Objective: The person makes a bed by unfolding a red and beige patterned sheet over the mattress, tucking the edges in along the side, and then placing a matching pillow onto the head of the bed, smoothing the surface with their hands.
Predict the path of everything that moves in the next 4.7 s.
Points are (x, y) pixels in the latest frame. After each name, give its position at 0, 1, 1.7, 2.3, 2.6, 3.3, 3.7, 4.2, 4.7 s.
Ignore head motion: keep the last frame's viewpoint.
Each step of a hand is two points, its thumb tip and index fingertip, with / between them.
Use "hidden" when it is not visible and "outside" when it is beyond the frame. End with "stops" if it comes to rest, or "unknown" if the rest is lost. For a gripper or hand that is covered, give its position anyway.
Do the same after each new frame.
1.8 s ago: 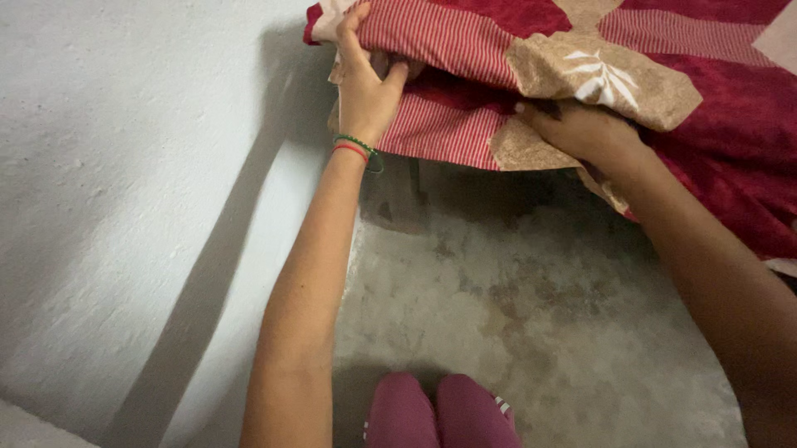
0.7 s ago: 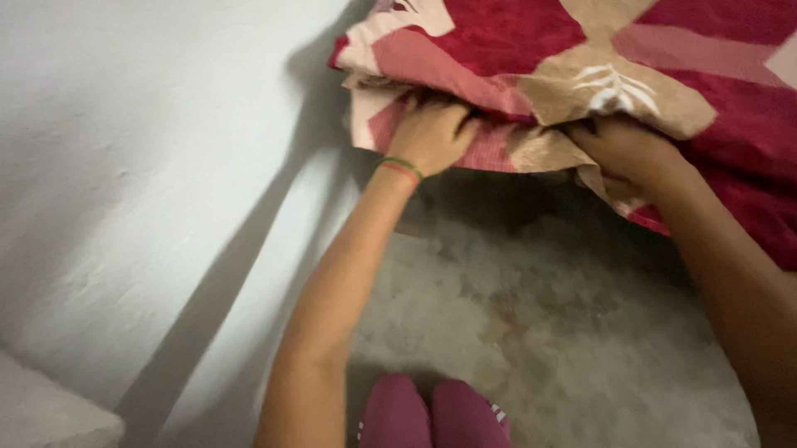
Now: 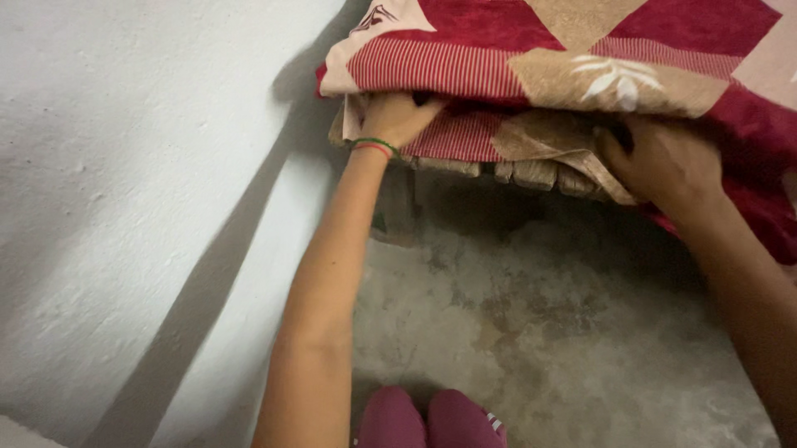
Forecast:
red and beige patterned bedsheet: (585, 75) (589, 71) (570, 79) (565, 95) (563, 100) (552, 104) (555, 108) (600, 118) (614, 112)
left hand: (447, 101)/(423, 97) (374, 71)/(394, 81) (313, 74)/(322, 60) (336, 107)/(323, 89) (335, 92)/(322, 106) (326, 110)/(309, 143) (366, 116)/(351, 80) (471, 184)/(462, 145) (588, 180)/(599, 143)
right hand: (608, 145)/(628, 135) (607, 156)/(629, 121) (490, 133)/(497, 121) (534, 178)/(540, 138) (529, 161)/(536, 152) (545, 169)/(538, 164) (555, 209)/(552, 176) (613, 230)/(621, 175) (684, 178)/(703, 152)

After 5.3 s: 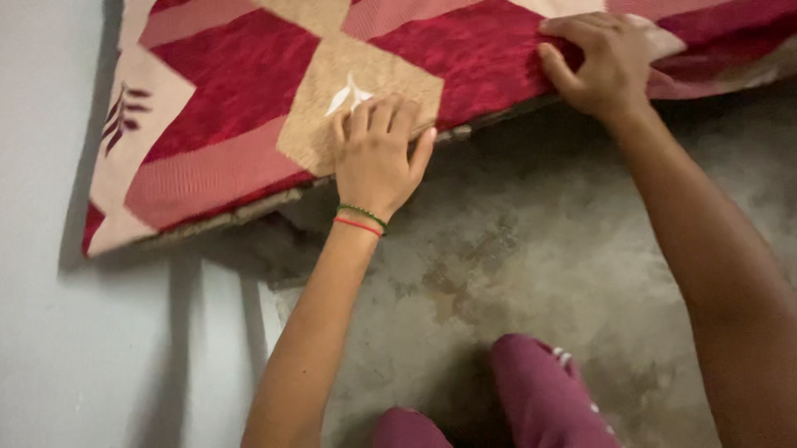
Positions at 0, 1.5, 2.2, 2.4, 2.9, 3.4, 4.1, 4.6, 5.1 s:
red and beige patterned bedsheet: (361, 81) (508, 90) (602, 22) (621, 29) (605, 37) (567, 24) outside (609, 1) (577, 3)
left hand: (432, 130)/(416, 101) (539, 171)/(533, 128) (592, 126)/(603, 90) (602, 125)/(610, 88) (620, 118)/(626, 79) (647, 84)/(658, 54) (632, 79)/(651, 43) (638, 80)/(656, 44) (640, 80)/(653, 46)
right hand: (551, 51)/(550, 33) (676, 126)/(669, 101) (721, 100)/(709, 74) (761, 74)/(754, 53) outside/(793, 18) (714, 67)/(731, 63) (676, 75)/(684, 76) (645, 97)/(634, 82) (591, 129)/(581, 120)

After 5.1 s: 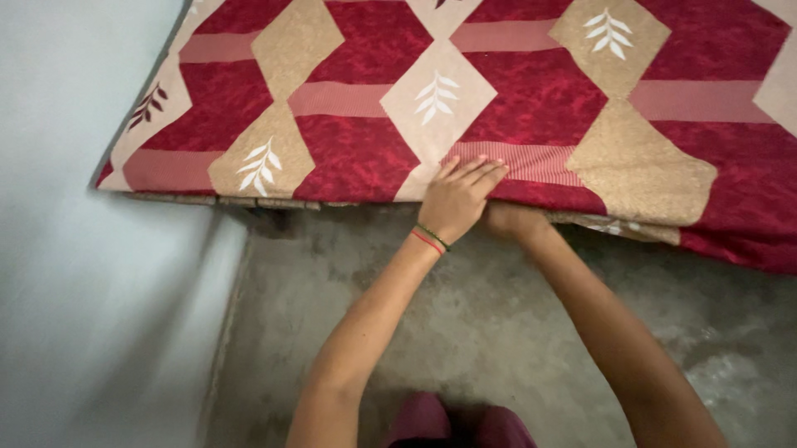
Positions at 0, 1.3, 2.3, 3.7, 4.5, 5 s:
red and beige patterned bedsheet: (473, 106) (504, 92) (513, 59) (499, 73) (660, 40) (709, 29)
left hand: (482, 190)/(502, 167) (567, 191)/(597, 157) (595, 185)/(639, 153) (600, 175)/(626, 148) (578, 71)/(580, 43) (692, 53)/(688, 51)
right hand: (472, 214)/(476, 203) (618, 212)/(634, 200) (709, 182)/(708, 156) (785, 199)/outside outside outside

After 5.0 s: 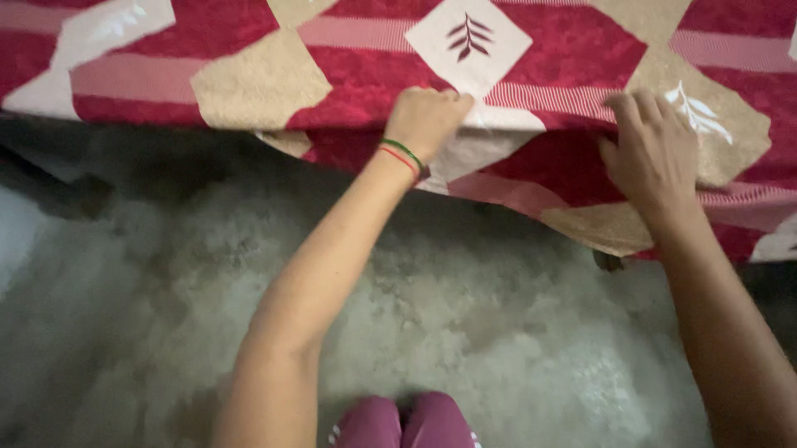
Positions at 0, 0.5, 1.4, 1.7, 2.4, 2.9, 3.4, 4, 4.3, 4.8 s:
red and beige patterned bedsheet: (461, 87) (497, 74) (485, 63) (494, 56) (490, 52) (512, 57) (530, 70) (517, 61) (507, 63) (488, 65)
left hand: (454, 107)/(454, 106) (572, 99)/(569, 102) (564, 142)/(544, 136) (594, 131)/(583, 99) (594, 157)/(582, 129) (629, 161)/(617, 121) (635, 220)/(648, 161) (653, 163)/(702, 124) (628, 179)/(671, 142) (624, 182)/(661, 124)
right hand: (608, 139)/(613, 110) (619, 159)/(636, 143) (725, 163)/outside (706, 174)/(777, 163) (623, 129)/(642, 135) (667, 141)/(695, 113) (752, 181)/(758, 193) (775, 192)/outside outside (726, 202)/(745, 139)

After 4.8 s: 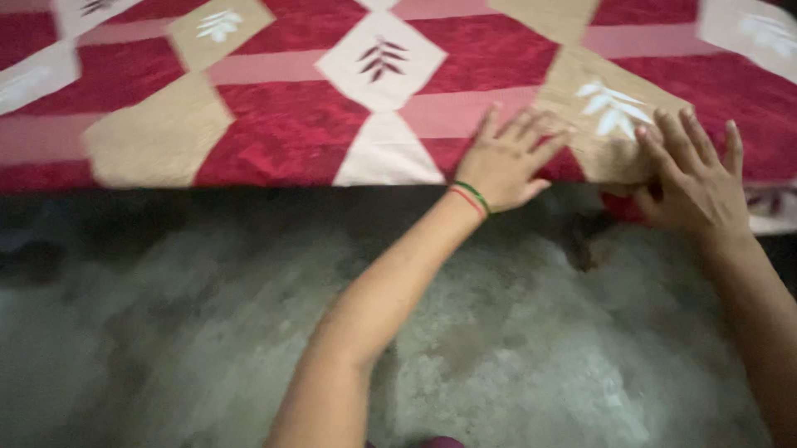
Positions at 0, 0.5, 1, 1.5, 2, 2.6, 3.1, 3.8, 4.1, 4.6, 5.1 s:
red and beige patterned bedsheet: (398, 93) (372, 82) (372, 151) (301, 238) (191, 291) (240, 329) (280, 341) (280, 354) (271, 346) (267, 348) (244, 350)
left hand: (546, 184)/(565, 125) (496, 181)/(512, 121) (473, 186)/(498, 128) (371, 312)/(387, 265) (233, 379)/(230, 319) (375, 395)/(359, 347) (368, 419)/(329, 404) (387, 423)/(376, 422) (390, 393)/(376, 391) (366, 391)/(368, 382) (287, 350)/(311, 323)
right hand: (639, 188)/(639, 128) (645, 181)/(669, 126) (656, 185)/(674, 128) (529, 302)/(536, 253) (380, 343)/(371, 290) (447, 387)/(436, 337) (512, 395)/(530, 362) (531, 407)/(540, 395) (518, 380)/(511, 380) (524, 392)/(513, 381) (516, 351)/(500, 325)

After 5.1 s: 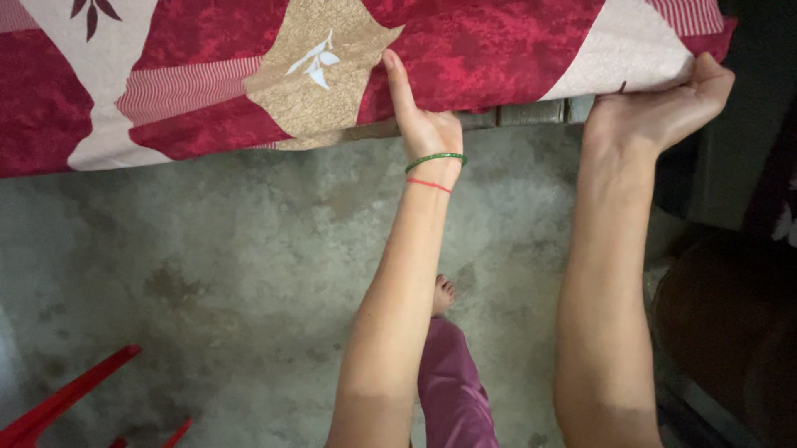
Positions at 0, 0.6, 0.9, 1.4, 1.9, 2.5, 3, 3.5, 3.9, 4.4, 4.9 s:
red and beige patterned bedsheet: (336, 68) (311, 62) (335, 50) (347, 63) (324, 77) (320, 74) (323, 75) (275, 108) (267, 105) (288, 126) (330, 136)
left hand: (392, 66)/(407, 39) (309, 139)/(329, 110) (318, 113)/(350, 65) (412, 91)/(451, 73) (312, 172)/(349, 140) (344, 148)/(344, 150) (568, 89)/(562, 41) (510, 146)/(496, 98) (492, 178)/(479, 134) (515, 179)/(500, 141) (524, 181)/(507, 152)
right hand: (705, 62)/(687, 28) (640, 79)/(623, 51) (669, 67)/(634, 46) (667, 63)/(651, 52) (641, 65)/(640, 58) (637, 90)/(649, 93) (641, 95)/(636, 86) (565, 113)/(540, 108) (536, 151)/(532, 146) (534, 158)/(546, 151) (535, 179)/(507, 179)

